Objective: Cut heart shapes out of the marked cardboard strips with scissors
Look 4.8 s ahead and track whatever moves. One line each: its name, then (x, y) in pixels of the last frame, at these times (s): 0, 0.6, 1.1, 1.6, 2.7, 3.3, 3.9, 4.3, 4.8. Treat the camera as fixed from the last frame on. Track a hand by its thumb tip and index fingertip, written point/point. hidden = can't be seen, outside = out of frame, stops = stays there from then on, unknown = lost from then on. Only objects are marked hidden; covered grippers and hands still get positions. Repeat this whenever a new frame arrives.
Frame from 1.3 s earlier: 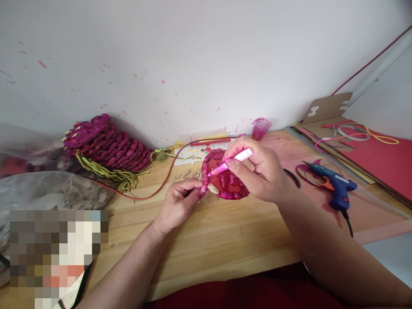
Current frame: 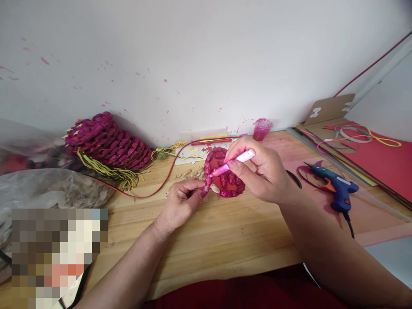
round red ornament with magenta peanut shells: (225, 173) (222, 172) (221, 170) (219, 170) (217, 170) (221, 172) (221, 167) stops
pink and white paintbrush pen: (232, 164) (228, 167) (227, 169) (224, 172) (225, 172) (229, 166) stops
left hand: (211, 188)/(214, 193) (209, 189)/(211, 197) (208, 189)/(209, 201) (206, 189)/(209, 198) (207, 187)/(210, 193) (209, 185)/(211, 190) stops
right hand: (228, 164)/(229, 163) (225, 167)/(226, 169) (223, 169)/(223, 173) (222, 172)/(222, 177) (222, 172)/(222, 176) (227, 166)/(226, 168) (229, 166)/(228, 168) (227, 167)/(226, 170) (225, 168)/(226, 171)

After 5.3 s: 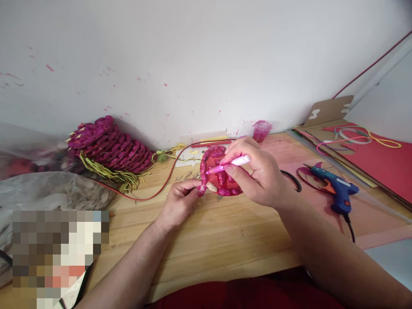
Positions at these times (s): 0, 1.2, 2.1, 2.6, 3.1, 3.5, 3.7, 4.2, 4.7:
round red ornament with magenta peanut shells: (220, 171) (213, 171) (207, 169) (204, 162) (207, 159) (206, 162) (212, 165) stops
pink and white paintbrush pen: (229, 166) (223, 169) (217, 172) (223, 167) (235, 155) (270, 114) (277, 113) (263, 122) (271, 119)
left hand: (209, 188)/(210, 190) (206, 183)/(207, 190) (204, 184)/(208, 187) (203, 183)/(209, 186) (210, 174)/(212, 173) (208, 178)/(208, 175) (211, 177)/(212, 176) (209, 180)/(212, 178) (210, 178)/(216, 180)
right hand: (225, 165)/(225, 167) (221, 169)/(221, 173) (216, 171)/(216, 174) (222, 164)/(224, 169) (235, 149)/(235, 151) (272, 107)/(267, 114) (278, 105)/(279, 109) (260, 125)/(265, 126) (269, 116)/(272, 118)

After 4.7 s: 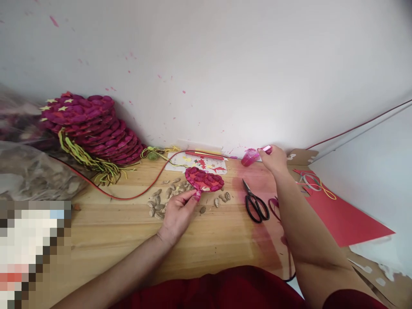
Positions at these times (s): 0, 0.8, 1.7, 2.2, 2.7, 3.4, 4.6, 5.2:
round red ornament with magenta peanut shells: (204, 179) (202, 172) (200, 171) (202, 171) (203, 174) (206, 174) (214, 176) (210, 177)
pink and white paintbrush pen: (261, 152) (224, 194) (221, 195) (222, 190) (220, 188) (223, 185) (234, 188) (227, 193)
right hand: (260, 149)/(262, 151) (222, 196)/(224, 193) (219, 196)/(221, 195) (220, 189)/(221, 190) (218, 188)/(217, 188) (221, 186)/(221, 186) (235, 188)/(233, 187) (225, 194)/(224, 194)

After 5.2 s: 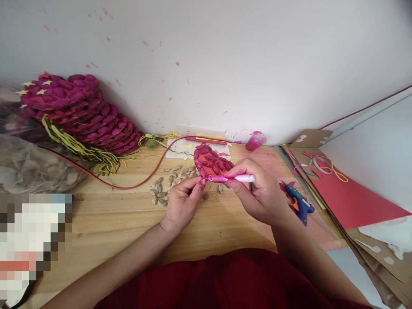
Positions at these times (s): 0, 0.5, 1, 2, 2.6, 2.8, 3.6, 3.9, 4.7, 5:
round red ornament with magenta peanut shells: (213, 162) (208, 165) (207, 166) (200, 161) (203, 166) stops
pink and white paintbrush pen: (232, 179) (227, 185) (222, 191) (227, 188) (232, 185) (231, 183) (229, 184) (229, 183) stops
right hand: (229, 179)/(228, 179) (225, 189)/(224, 189) (221, 194)/(216, 195) (224, 189)/(222, 190) (230, 186)/(229, 185) (230, 184)/(227, 183) (229, 185)/(226, 184) (229, 183)/(227, 183) stops

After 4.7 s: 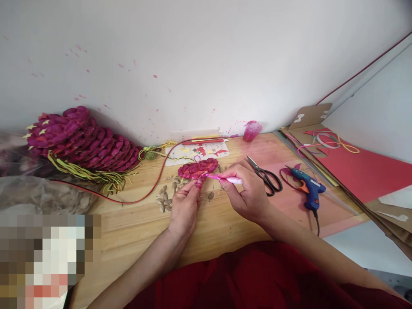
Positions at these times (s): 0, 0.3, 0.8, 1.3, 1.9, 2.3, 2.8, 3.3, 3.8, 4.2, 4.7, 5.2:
round red ornament with magenta peanut shells: (198, 168) (198, 169) (198, 168) (198, 168) (192, 166) (193, 164) (195, 163) (195, 162) (195, 162) (194, 162) stops
pink and white paintbrush pen: (224, 179) (225, 177) (224, 181) (225, 180) (224, 176) (229, 174) (234, 172) (234, 176) (236, 172) stops
left hand: (205, 180)/(205, 182) (205, 180)/(204, 180) (205, 179)/(205, 183) (205, 180)/(205, 184) (204, 182)/(209, 183) (204, 182)/(209, 183) (205, 182)/(208, 191) (207, 183)/(209, 191) (207, 183)/(210, 187) (207, 184)/(210, 180) stops
right hand: (224, 178)/(222, 180) (225, 177)/(223, 178) (223, 181)/(221, 181) (223, 181)/(221, 182) (225, 175)/(224, 177) (230, 174)/(228, 174) (234, 172)/(232, 172) (233, 175)/(232, 176) (236, 172)/(235, 173) (236, 172)/(235, 173) (234, 176)/(233, 176) (237, 174)/(236, 174)

